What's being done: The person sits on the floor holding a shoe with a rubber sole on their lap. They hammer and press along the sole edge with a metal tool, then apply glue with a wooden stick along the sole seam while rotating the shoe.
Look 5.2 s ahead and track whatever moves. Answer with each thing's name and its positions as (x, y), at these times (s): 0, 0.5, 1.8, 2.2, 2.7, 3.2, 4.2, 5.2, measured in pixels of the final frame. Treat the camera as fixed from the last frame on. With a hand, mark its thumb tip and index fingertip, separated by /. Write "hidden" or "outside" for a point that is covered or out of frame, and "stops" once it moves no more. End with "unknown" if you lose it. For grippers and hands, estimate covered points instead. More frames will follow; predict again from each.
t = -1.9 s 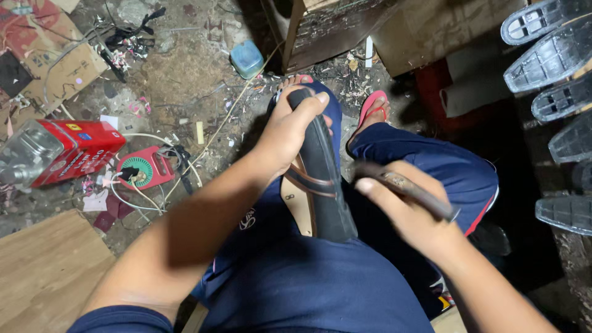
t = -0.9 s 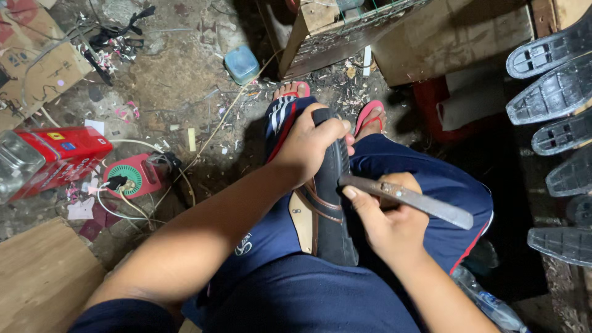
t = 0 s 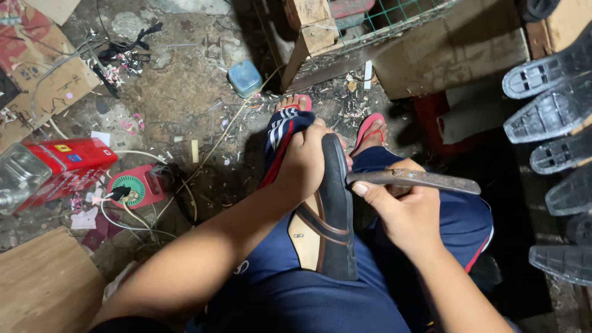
black loafer on a wooden last: (327, 213) (329, 210) (400, 239) (371, 240) (365, 235) (357, 244) (381, 196) (382, 202)
cobbler's hammer with wooden handle: (405, 181) (395, 113) (541, 293) (472, 281) (438, 238) (417, 227) (508, 291) (459, 260)
left hand: (318, 120)/(340, 145) (322, 125)/(340, 154) (411, 278)/(435, 201) (369, 275)/(383, 216) (365, 270)/(377, 217) (320, 259)/(364, 201) (358, 184)/(371, 168) (359, 191)/(369, 173)
right hand: (358, 188)/(381, 187) (347, 146)/(362, 139) (473, 283)/(498, 283) (428, 285)/(445, 288) (394, 256)/(416, 253) (384, 243)/(389, 233) (453, 313)/(465, 297) (440, 272)/(452, 274)

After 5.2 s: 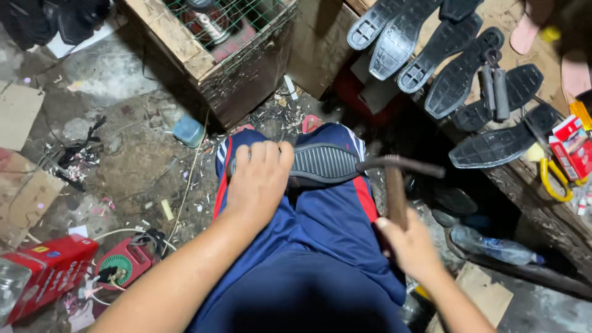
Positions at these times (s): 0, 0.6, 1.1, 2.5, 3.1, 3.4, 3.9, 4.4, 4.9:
black loafer on a wooden last: (301, 165) (296, 166) (297, 164) (301, 160) (301, 164) (298, 173) (303, 183) (332, 198) (344, 203)
cobbler's hammer with wooden handle: (396, 190) (393, 168) (490, 159) (330, 177) (352, 174) (398, 224) (379, 258) (385, 283) (385, 273)
left hand: (278, 164)/(278, 146) (264, 167)/(235, 131) (260, 160)/(247, 152) (268, 153)/(257, 142) (275, 184)/(259, 151) (257, 165)/(253, 161) (250, 175)/(249, 165) (269, 204)/(270, 195) (288, 233)/(272, 193)
right hand: (384, 206)/(398, 205) (395, 208)/(399, 203) (415, 203)/(416, 191) (337, 211)/(353, 208) (341, 222)/(347, 219) (391, 244)/(391, 232) (381, 229)/(390, 215) (372, 214)/(356, 175) (375, 198)/(373, 176)

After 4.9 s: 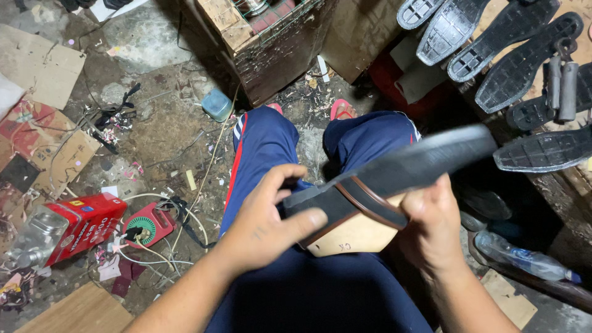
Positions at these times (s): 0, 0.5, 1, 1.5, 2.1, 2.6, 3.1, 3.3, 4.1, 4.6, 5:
black loafer on a wooden last: (375, 192) (318, 167) (306, 169) (310, 165) (333, 173) (314, 180) (308, 185) (301, 179) (289, 206) (318, 199) (300, 229)
cobbler's hammer with wooden handle: (407, 270) (407, 263) (406, 257) (399, 234) hidden hidden (389, 215) stops
left hand: (313, 217)/(300, 175) (297, 175)/(322, 167) (279, 173)/(305, 165) (298, 195)/(314, 152) (316, 208)/(303, 144) (294, 205)/(271, 149) (264, 180)/(253, 140) (279, 183)/(266, 134) (230, 176)/(227, 168) (111, 207)/(104, 210) (42, 210)/(41, 218)
right hand: (409, 191)/(409, 168) (401, 196)/(403, 179) (397, 270)/(413, 253) (387, 232)/(404, 216) (368, 221)/(391, 160) (364, 205)/(371, 171) (357, 221)/(361, 187) (337, 225)/(340, 192) (341, 227)/(331, 193) (349, 219)/(341, 186) (331, 234)/(324, 200)

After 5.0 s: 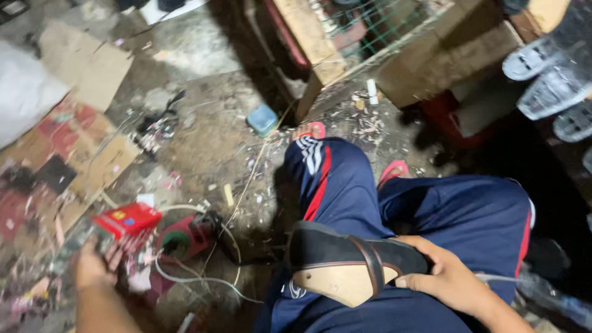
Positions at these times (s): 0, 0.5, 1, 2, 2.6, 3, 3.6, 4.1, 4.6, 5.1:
black loafer on a wooden last: (352, 264) (379, 230) (372, 237) (347, 277) (348, 269) stops
cobbler's hammer with wooden handle: (495, 280) (495, 280) (495, 280) (495, 280) (511, 314) (523, 328) stops
red metal glue can: (116, 231) (134, 236) (148, 231) (367, 184) (396, 188) (322, 171) (334, 178) (461, 201) (476, 213) (460, 219)
round metal screw cap: hidden hidden hidden (475, 152) (496, 162) (369, 147) (397, 149) outside (587, 227) outside
left hand: (91, 225)/(86, 230) (102, 216)/(117, 223) (118, 231)/(117, 251) (386, 204)/(352, 225) (416, 213)/(405, 204) (309, 190)/(304, 180) (338, 218)/(331, 193) (467, 263)/(521, 206) (492, 270)/(571, 234) (492, 284)/(585, 247)
right hand: (401, 285)/(391, 244) (430, 268)/(428, 237) outside/(352, 265) (370, 332)/(348, 262) (476, 323)/(460, 296) outside outside (581, 250)/outside (545, 233)/(578, 203) outside

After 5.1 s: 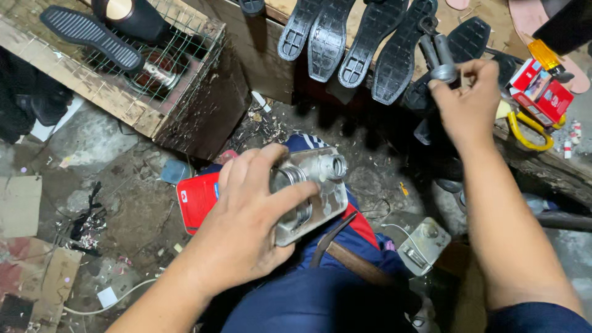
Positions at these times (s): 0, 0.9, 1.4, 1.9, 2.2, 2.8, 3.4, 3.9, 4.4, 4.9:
black loafer on a wooden last: (236, 276) (236, 276) (236, 276) (236, 276) (236, 276) (248, 251) (275, 236) (230, 76) (176, 117) (148, 82)
red metal glue can: (268, 196) (169, 203) (175, 230) (164, 230) (162, 227) (168, 209) (162, 215) (165, 223) (171, 227) (171, 227)
round metal screw cap: (444, 74) (422, 64) stops
thin wooden stick: hidden (417, 96) (342, 172) (339, 158) (291, 216) (277, 209) (297, 211) (242, 43) (270, 49) (184, 55)
left hand: (292, 239)/(308, 184) (174, 271)/(97, 175) (182, 264)/(151, 202) (197, 259)/(174, 195) (201, 253)/(193, 186) (197, 238)/(171, 172) (182, 218)/(164, 174) (164, 166)/(116, 136) (65, 170)/(110, 153) (143, 181)/(144, 177)
right hand: (434, 79)/(463, 62) (415, 98)/(413, 89) (347, 154)/(347, 162) (309, 174)/(308, 172) (294, 208)/(272, 206) (297, 240)/(256, 201) (324, 247)/(286, 195) (276, 92)/(251, 29) (241, 121)/(243, 66) (161, 99)/(163, 83)

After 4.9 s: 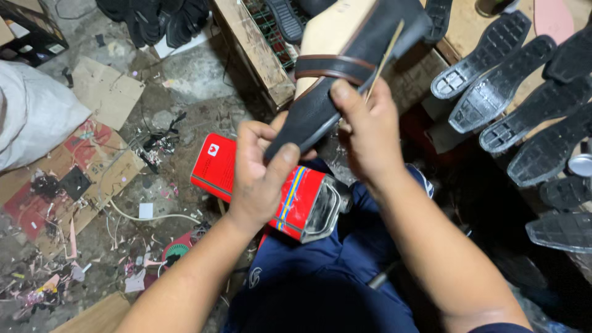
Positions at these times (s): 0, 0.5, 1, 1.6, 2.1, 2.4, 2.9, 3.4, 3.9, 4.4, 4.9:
black loafer on a wooden last: (342, 69) (324, 136) (322, 168) (320, 155) (296, 143) (286, 137) (287, 135) (282, 120) (268, 118) (291, 126) (284, 123)
thin wooden stick: (384, 60) (353, 87) (338, 103) (389, 172) (423, 218) (414, 205) (392, 193) (385, 194) (413, 187) (411, 198) (515, 196)
left hand: (288, 150)/(280, 144) (272, 144)/(245, 85) (269, 144)/(265, 106) (262, 141)/(251, 106) (234, 132)/(227, 102) (221, 125)/(228, 108) (216, 130)/(219, 114) (216, 134)/(208, 105) (210, 140)/(224, 114) (248, 153)/(244, 134) (246, 155)/(244, 108)
right hand: (344, 89)/(341, 72) (361, 133)/(322, 102) (328, 134)/(315, 127) (394, 90)/(369, 93) (397, 213)/(386, 205) (382, 203)/(380, 196) (362, 195)/(363, 190) (359, 194)/(361, 190) (380, 190)/(377, 192) (382, 200)/(377, 200) (526, 204)/(524, 195)

